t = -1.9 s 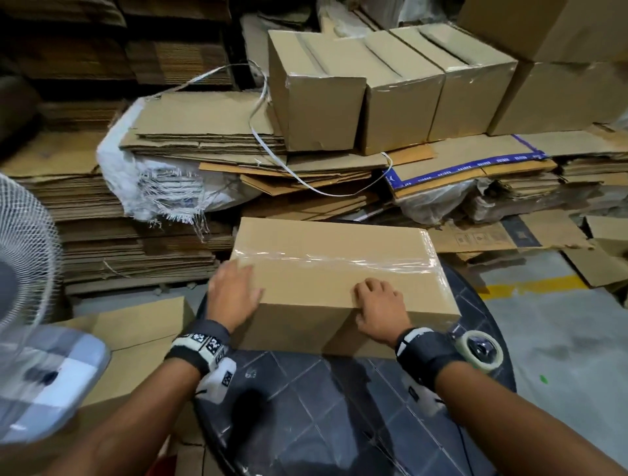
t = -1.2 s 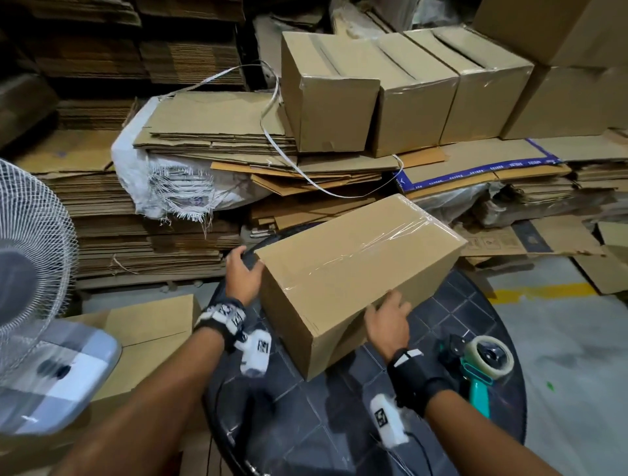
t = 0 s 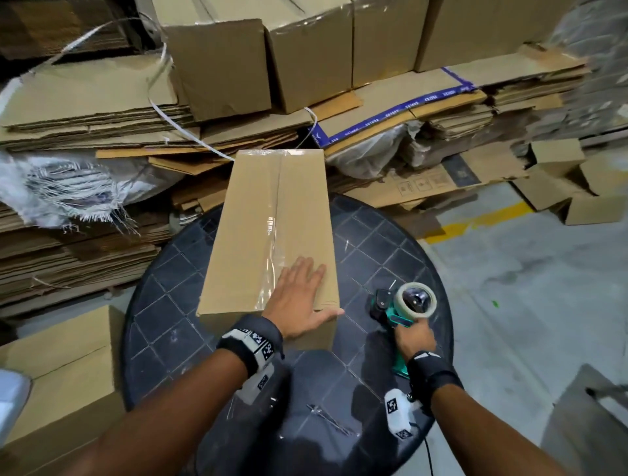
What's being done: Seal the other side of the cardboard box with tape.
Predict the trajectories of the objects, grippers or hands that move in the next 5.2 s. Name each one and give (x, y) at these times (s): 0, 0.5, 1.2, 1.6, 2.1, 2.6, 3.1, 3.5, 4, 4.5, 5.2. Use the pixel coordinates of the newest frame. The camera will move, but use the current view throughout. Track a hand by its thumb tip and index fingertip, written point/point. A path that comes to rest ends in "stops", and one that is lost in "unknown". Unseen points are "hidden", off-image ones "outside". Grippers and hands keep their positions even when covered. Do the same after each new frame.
teal tape dispenser with clear tape roll: (407, 309) (411, 314) (341, 238) (243, 250) (194, 272) (178, 281) (209, 280) (219, 285) (219, 286) (216, 283) (331, 294)
left hand: (342, 309)/(323, 262) (340, 309)/(321, 263) (274, 249)/(292, 249) (234, 277)/(241, 273) (201, 299)/(207, 289) (189, 311)/(205, 295) (159, 305)/(163, 306) (173, 300)/(177, 298) (183, 302)/(169, 284) (192, 297)/(192, 321) (189, 293)/(204, 308)
right hand: (395, 328)/(407, 327) (387, 333)/(384, 339) (346, 279)/(354, 278) (273, 289)/(281, 282) (237, 304)/(244, 292) (227, 306)/(237, 300) (243, 309)/(258, 307) (258, 304)/(266, 299) (263, 303)/(265, 297) (263, 301)/(267, 296) (357, 315)/(361, 309)

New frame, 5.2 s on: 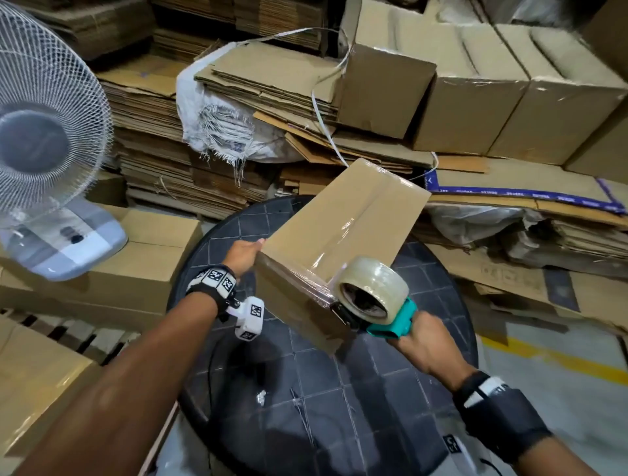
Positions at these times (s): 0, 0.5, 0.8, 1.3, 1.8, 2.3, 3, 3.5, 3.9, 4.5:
long brown cardboard box: (339, 250) (343, 249) (345, 249) (346, 249) (346, 243) (349, 242) (342, 237) stops
teal tape dispenser with clear tape roll: (374, 299) (365, 293) (383, 304) (388, 331) (422, 352) (414, 363) stops
left hand: (263, 239)/(266, 258) (324, 308)/(331, 279) (326, 305)/(326, 284) (334, 304)/(328, 285) (318, 307)/(326, 283) (321, 312)/(329, 281) (302, 256)/(311, 237) (295, 284)/(313, 255) (295, 285)/(320, 247) (273, 227)/(275, 224)
right hand: (384, 334)/(391, 332) (384, 332)/(393, 330) (405, 345)/(412, 344) (413, 373)/(419, 369) (404, 377)/(406, 377) (412, 355)/(413, 362) (380, 284)/(383, 285) (313, 296)/(340, 279) (308, 280)/(344, 263) (316, 271)/(341, 267)

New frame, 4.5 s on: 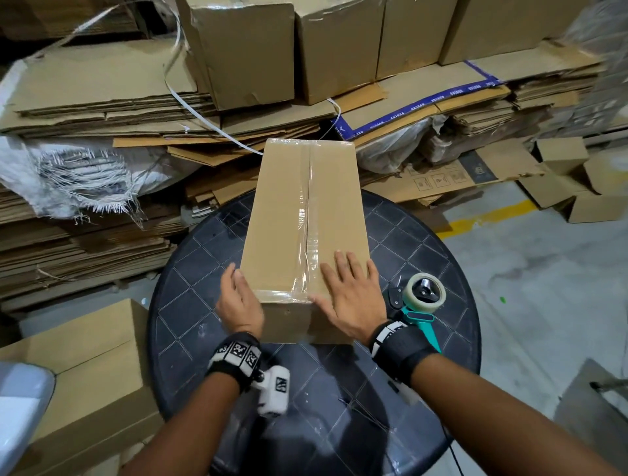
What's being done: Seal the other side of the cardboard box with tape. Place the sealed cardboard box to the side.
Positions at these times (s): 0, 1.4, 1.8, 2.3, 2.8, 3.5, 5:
long brown cardboard box: (306, 238) (307, 241) (307, 241) (305, 239) (315, 246) (627, 53) outside
left hand: (235, 271)/(231, 263) (275, 275)/(250, 251) (317, 298)/(309, 259) (294, 298)/(292, 254) (258, 265)/(265, 265) (564, 41)/(556, 53) outside
right hand: (310, 290)/(325, 267) (364, 284)/(380, 262) (333, 285)/(341, 274) (336, 293)/(349, 261) (356, 272)/(357, 277) outside outside

